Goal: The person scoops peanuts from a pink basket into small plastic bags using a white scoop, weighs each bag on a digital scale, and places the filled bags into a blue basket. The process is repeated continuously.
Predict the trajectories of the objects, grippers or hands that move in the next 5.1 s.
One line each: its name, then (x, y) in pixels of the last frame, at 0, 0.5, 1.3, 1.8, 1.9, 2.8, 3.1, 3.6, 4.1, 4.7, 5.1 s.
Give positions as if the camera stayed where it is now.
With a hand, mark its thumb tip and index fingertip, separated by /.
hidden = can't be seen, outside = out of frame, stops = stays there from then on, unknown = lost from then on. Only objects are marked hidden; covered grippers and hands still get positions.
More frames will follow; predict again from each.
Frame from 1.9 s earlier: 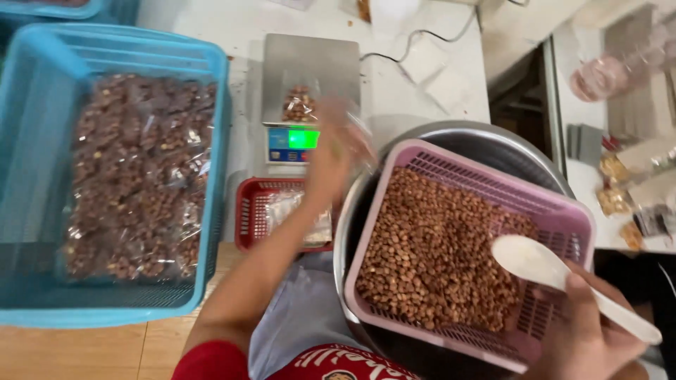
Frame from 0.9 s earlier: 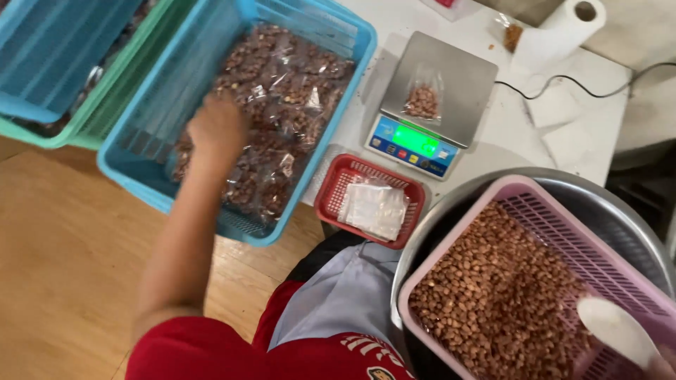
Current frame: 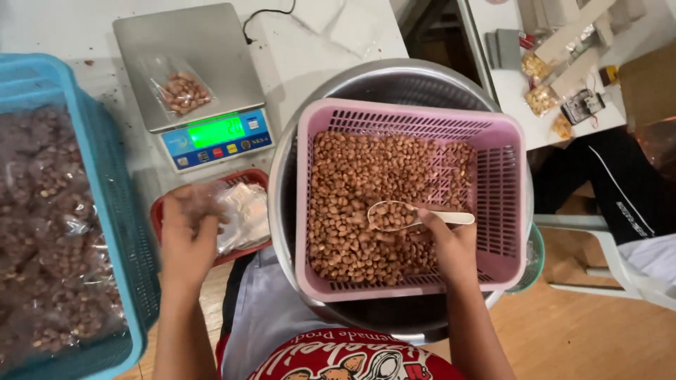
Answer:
white plastic scoop: (414, 216) (429, 202) (437, 208) (430, 212) (425, 208) (406, 207) (449, 196) (420, 227) (436, 220) (439, 222) (446, 224)
small clear bag of peanuts: (182, 90) (182, 90) (182, 90) (253, 121) (333, 193) (393, 264) (236, 96) (199, 98) stops
small clear bag of peanuts: (209, 206) (343, 240) (171, 78) (178, 88) (178, 88) (178, 88) (178, 88) (162, 47) (386, 246) (388, 241) (328, 176)
left hand: (214, 216)/(205, 191) (355, 237)/(359, 227) (180, 77)/(153, 69) (246, 115)/(255, 103) (339, 196)/(347, 176) (392, 221)/(418, 252) (255, 104)/(249, 98) (132, 34)/(140, 27) (397, 225)/(411, 216) (392, 214)/(410, 215) (330, 161)/(323, 151)
right hand: (421, 213)/(422, 211) (433, 195)/(432, 183) (454, 213)/(450, 204) (435, 209)/(434, 197) (432, 206)/(432, 194) (417, 205)/(414, 192) (453, 198)/(451, 184) (422, 233)/(412, 211) (441, 219)/(438, 204) (447, 222)/(444, 206) (456, 224)/(453, 210)

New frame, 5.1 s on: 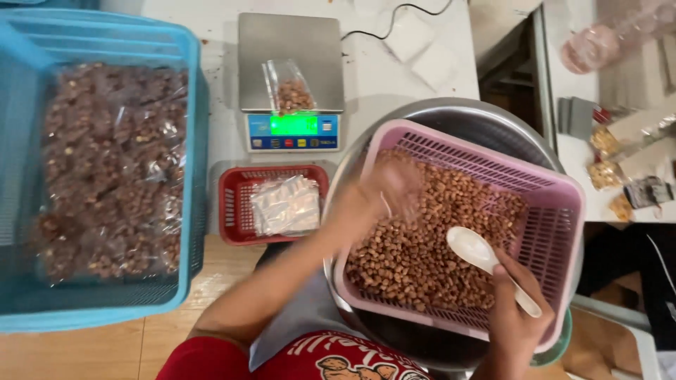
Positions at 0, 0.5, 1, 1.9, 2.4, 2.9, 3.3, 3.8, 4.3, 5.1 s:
white plastic scoop: (490, 265) (462, 255) (493, 259) (532, 282) (541, 277) (411, 173) (521, 233) (472, 259) (495, 255) (499, 256)
small clear bag of peanuts: (292, 93) (277, 32) (375, 240) (283, 78) (293, 88) stops
small clear bag of peanuts: (395, 188) (290, 88) (290, 88) (290, 88) (166, 64) (178, 85) stops
small clear bag of peanuts: hidden hidden hidden hidden hidden hidden hidden (298, 192) (398, 255) (403, 258)
left hand: (397, 176)/(392, 166) (247, 16)/outside (382, 246)/(386, 215) (274, 62)/(270, 55) (159, 38)/(162, 44) (293, 183)/(286, 174) (287, 196)/(277, 183) (297, 192)/(297, 162) (406, 262)/(414, 245) (399, 288)/(429, 242)
right hand: (501, 268)/(501, 254) (463, 256)/(468, 244) (492, 253)/(492, 243) (538, 279)/(536, 267) (542, 273)/(545, 265) (413, 175)/(408, 159) (513, 248)/(515, 233) (469, 254)/(470, 247) (492, 252)/(492, 240) (503, 254)/(503, 244)

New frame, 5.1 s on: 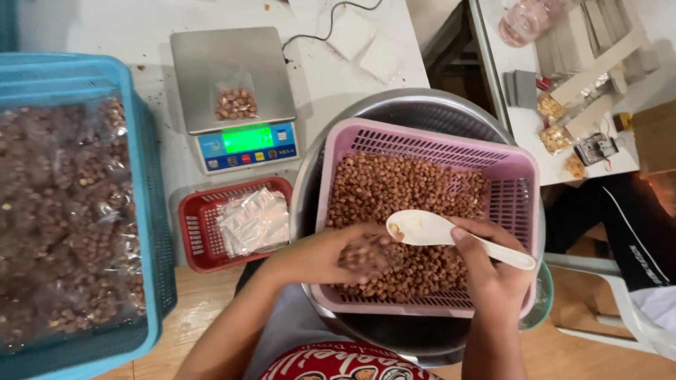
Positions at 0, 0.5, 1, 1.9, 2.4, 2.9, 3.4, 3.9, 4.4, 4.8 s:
white plastic scoop: (454, 235) (505, 254) (473, 245) (435, 234) (432, 236) (466, 238) (487, 209) (439, 237) (464, 235) (489, 237)
small clear bag of peanuts: (236, 100) (147, 78) (32, 49) hidden hidden hidden hidden hidden hidden hidden
small clear bag of peanuts: (369, 253) (244, 104) (234, 96) (234, 96) (234, 96) (234, 96) (234, 96) (231, 84) (225, 62) (382, 239)
small clear bag of peanuts: hidden hidden hidden hidden (239, 198) (373, 259) (405, 221) (264, 96) (245, 101) (245, 101)
left hand: (367, 284)/(389, 234) (249, 104)/(230, 83) (49, 52)/(45, 52) (254, 217)/(243, 202) (241, 215)/(229, 200) (381, 271)/(387, 264) (410, 244)/(426, 201) (258, 105)/(238, 87) (199, 53)/(159, 40) (384, 258)/(398, 198)
right hand: (458, 233)/(456, 224) (508, 253)/(508, 243) unknown

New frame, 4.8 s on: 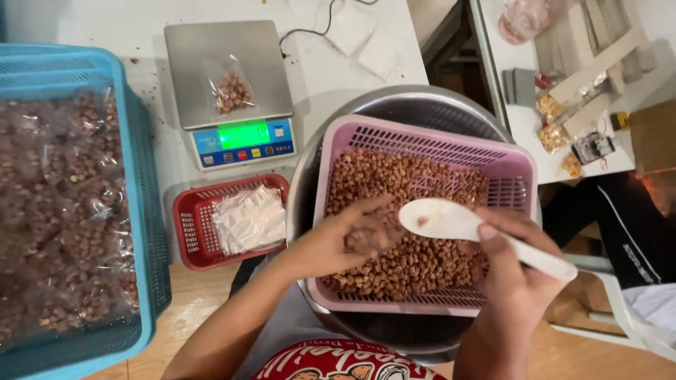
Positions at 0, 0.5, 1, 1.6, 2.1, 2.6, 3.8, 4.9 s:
white plastic scoop: (477, 232) (471, 209) (430, 239) (439, 164) (478, 248) (429, 235) (461, 233) (461, 226)
small clear bag of peanuts: (372, 234) (271, 110) (231, 100) (231, 100) (231, 100) (231, 100) (231, 100) (368, 269)
small clear bag of peanuts: (231, 90) (146, 65) (83, 47) hidden hidden hidden hidden hidden
small clear bag of peanuts: hidden hidden hidden hidden hidden (268, 215) (217, 88) (220, 99)
left hand: (373, 253)/(388, 193) (280, 117)/(276, 106) (54, 19)/(46, 21) (205, 149)/(191, 131) (241, 210)/(229, 201) (271, 209)/(278, 188) (234, 87)/(205, 76) (382, 255)/(396, 253)
right hand: (483, 223)/(484, 209) (476, 214)/(477, 205) (433, 237)/(432, 230) (439, 175)/(437, 160) (478, 246)/(486, 243) (434, 232)/(437, 225) (470, 234)/(467, 225) (473, 224)/(471, 210)

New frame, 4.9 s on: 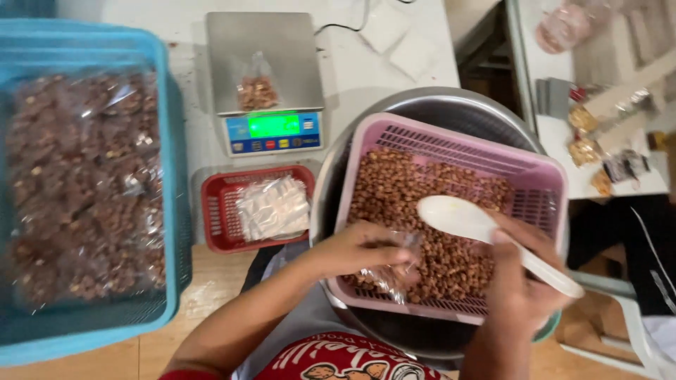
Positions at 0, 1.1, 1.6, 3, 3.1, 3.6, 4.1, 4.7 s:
white plastic scoop: (488, 234) (487, 236) (435, 221) (463, 227) (437, 209) (489, 235) (460, 256) (462, 240)
small clear bag of peanuts: (389, 269) (264, 87) (264, 87) hidden hidden hidden hidden hidden
small clear bag of peanuts: (256, 89) (401, 240) (406, 266) (261, 87) stops
small clear bag of peanuts: hidden hidden hidden hidden hidden hidden (261, 202) (391, 251)
left hand: (404, 257)/(417, 256) (411, 229)/(424, 217) (408, 237)/(423, 243) (117, 92)/(110, 101) (135, 86)/(132, 78) (276, 206)/(257, 189) (255, 195)/(249, 180) (397, 258)/(402, 231)
right hand: (501, 233)/(500, 218) (494, 232)/(497, 228) (438, 216)/(438, 208) (469, 230)/(467, 217) (439, 204)/(436, 187) (504, 244)/(503, 233) (456, 249)/(456, 249) (459, 236)/(461, 228)

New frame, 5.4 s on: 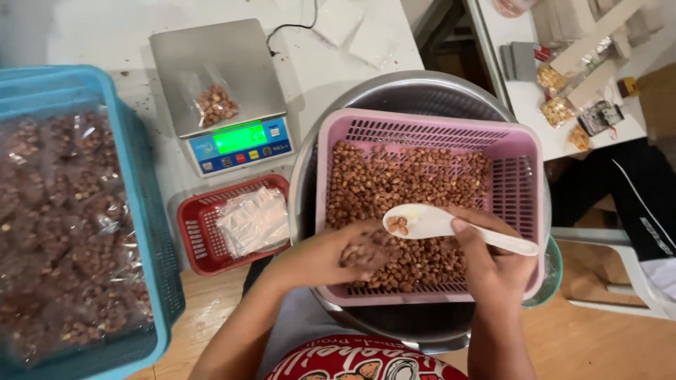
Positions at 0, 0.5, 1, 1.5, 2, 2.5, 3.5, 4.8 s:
white plastic scoop: (452, 225) (492, 219) (493, 218) (470, 213) (444, 213) (453, 215) (460, 209) (478, 211)
small clear bag of peanuts: (213, 102) (213, 102) (213, 102) (232, 68) (410, 266) (364, 194) (232, 100) (27, 69)
small clear bag of peanuts: (370, 250) (290, 148) (282, 115) (250, 106) (216, 96) (216, 96) (392, 242) (231, 99)
left hand: (369, 277)/(383, 223) (279, 148)/(301, 157) (249, 103)/(261, 85) (219, 70)/(195, 70) (422, 254)/(434, 233) (345, 176)/(364, 179) (398, 218)/(418, 214) (25, 62)/(7, 50)
right hand: (449, 219)/(448, 211) (497, 217)/(492, 207) (503, 215)/(500, 205) (474, 212)/(476, 201) (449, 209)/(449, 200) (457, 212)/(453, 204) (461, 207)/(459, 199) (492, 217)/(483, 209)

